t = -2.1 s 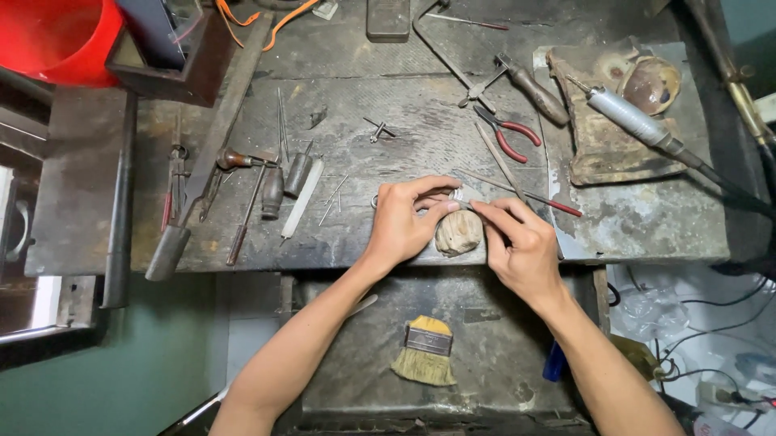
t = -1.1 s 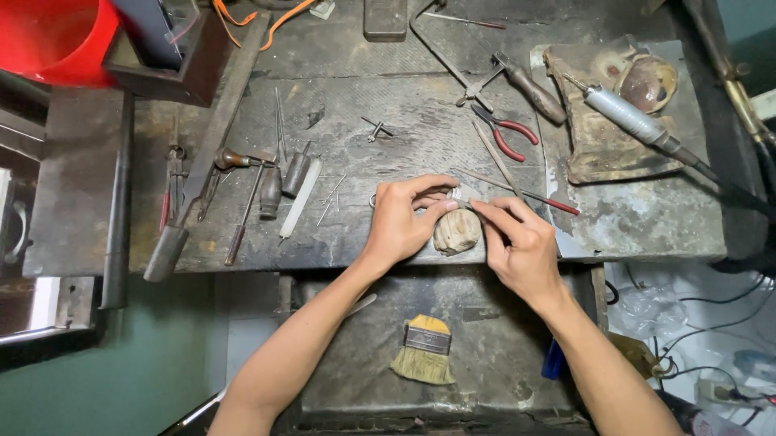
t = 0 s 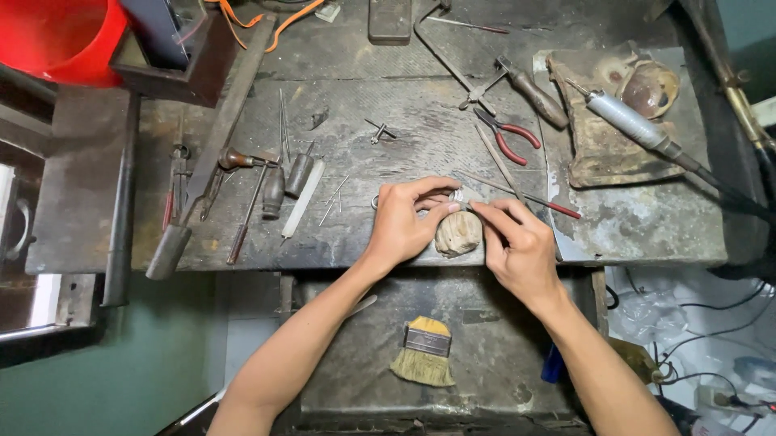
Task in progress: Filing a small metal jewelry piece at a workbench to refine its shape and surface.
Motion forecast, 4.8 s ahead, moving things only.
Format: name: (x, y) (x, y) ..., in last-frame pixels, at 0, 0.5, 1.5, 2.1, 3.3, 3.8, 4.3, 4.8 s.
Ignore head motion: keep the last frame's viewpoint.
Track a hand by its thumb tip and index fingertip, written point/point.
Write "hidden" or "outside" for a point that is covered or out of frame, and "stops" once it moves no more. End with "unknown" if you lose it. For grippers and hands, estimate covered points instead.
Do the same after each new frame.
thin steel needle file: (469, 207) (470, 207) (488, 198) (487, 207) (480, 205) (480, 202) (479, 201) (471, 207)
left hand: (453, 205)/(459, 182) (455, 204)/(459, 182) (454, 205)/(457, 175) (456, 205)/(440, 192) (447, 194)/(449, 175) (445, 189)/(456, 171) (459, 205)/(460, 174) (458, 205)/(462, 178)
right hand: (488, 215)/(474, 210) (490, 215)/(475, 211) (504, 207)/(499, 192) (501, 208)/(504, 190) (495, 211)/(498, 191) (493, 211)/(496, 192) (491, 210)/(489, 192) (488, 218)/(474, 213)

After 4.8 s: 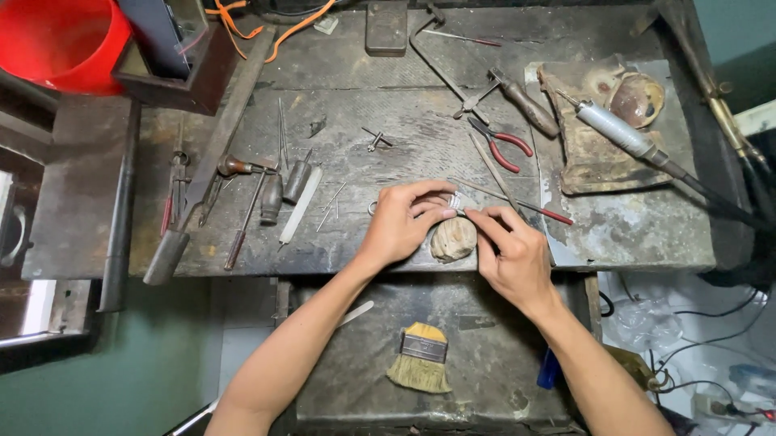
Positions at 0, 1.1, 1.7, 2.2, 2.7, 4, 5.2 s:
small silver ring piece: (456, 202) (460, 202) (460, 203) (458, 200) (467, 215) (468, 218) (473, 220)
thin steel needle file: (464, 213) (469, 213) (468, 213) (471, 210) (478, 236) (475, 242) (474, 232)
left hand: (452, 211)/(456, 185) (455, 210)/(462, 189) (455, 210)/(460, 191) (454, 208)/(460, 183) (461, 223)/(469, 192) (460, 226)/(447, 186) (466, 227)/(451, 195)
right hand: (481, 224)/(468, 219) (491, 225)/(472, 222) (491, 228)/(471, 222) (488, 216)/(476, 214) (498, 266)/(490, 244) (484, 282)/(478, 257) (483, 272)/(480, 245)

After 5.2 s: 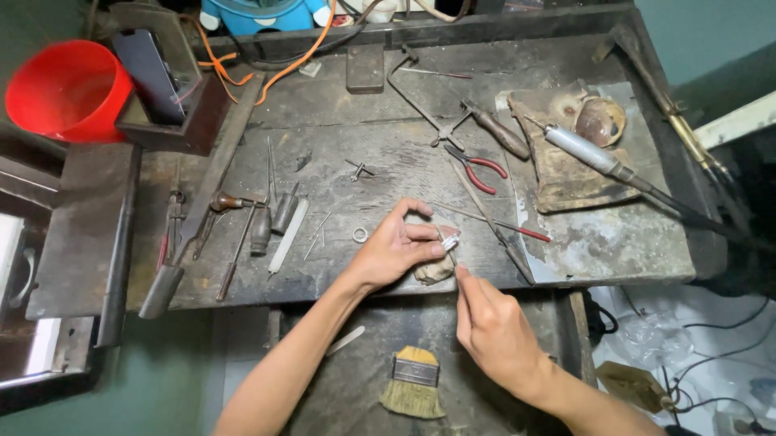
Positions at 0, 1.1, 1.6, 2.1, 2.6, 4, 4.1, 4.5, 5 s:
left hand: (442, 251)/(428, 220) (443, 248)/(428, 220) (444, 250)/(431, 223) (441, 248)/(428, 222) (442, 249)/(432, 219) (445, 248)/(453, 222) (445, 249)/(452, 231) (444, 247)/(444, 210) (448, 249)/(453, 213)
right hand: (462, 293)/(457, 266) (458, 317)/(455, 287) (463, 294)/(457, 268) (461, 289)/(457, 264) (462, 292)/(458, 266) (468, 290)/(461, 269) (468, 278)/(459, 259) (467, 291)/(460, 268) (470, 282)/(463, 261)

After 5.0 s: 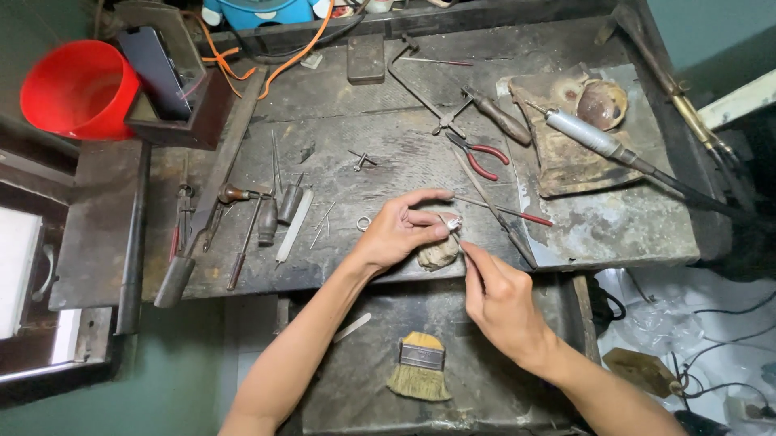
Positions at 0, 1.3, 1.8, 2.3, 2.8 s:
thin steel needle file: (452, 235) (459, 236) (458, 234) (463, 250) (460, 245)
left hand: (449, 232)/(454, 197) (451, 229)/(458, 209) stops
right hand: (471, 264)/(463, 243) (478, 255)/(463, 250) (477, 253)/(465, 246) (479, 267)/(464, 260) (471, 262)/(461, 254)

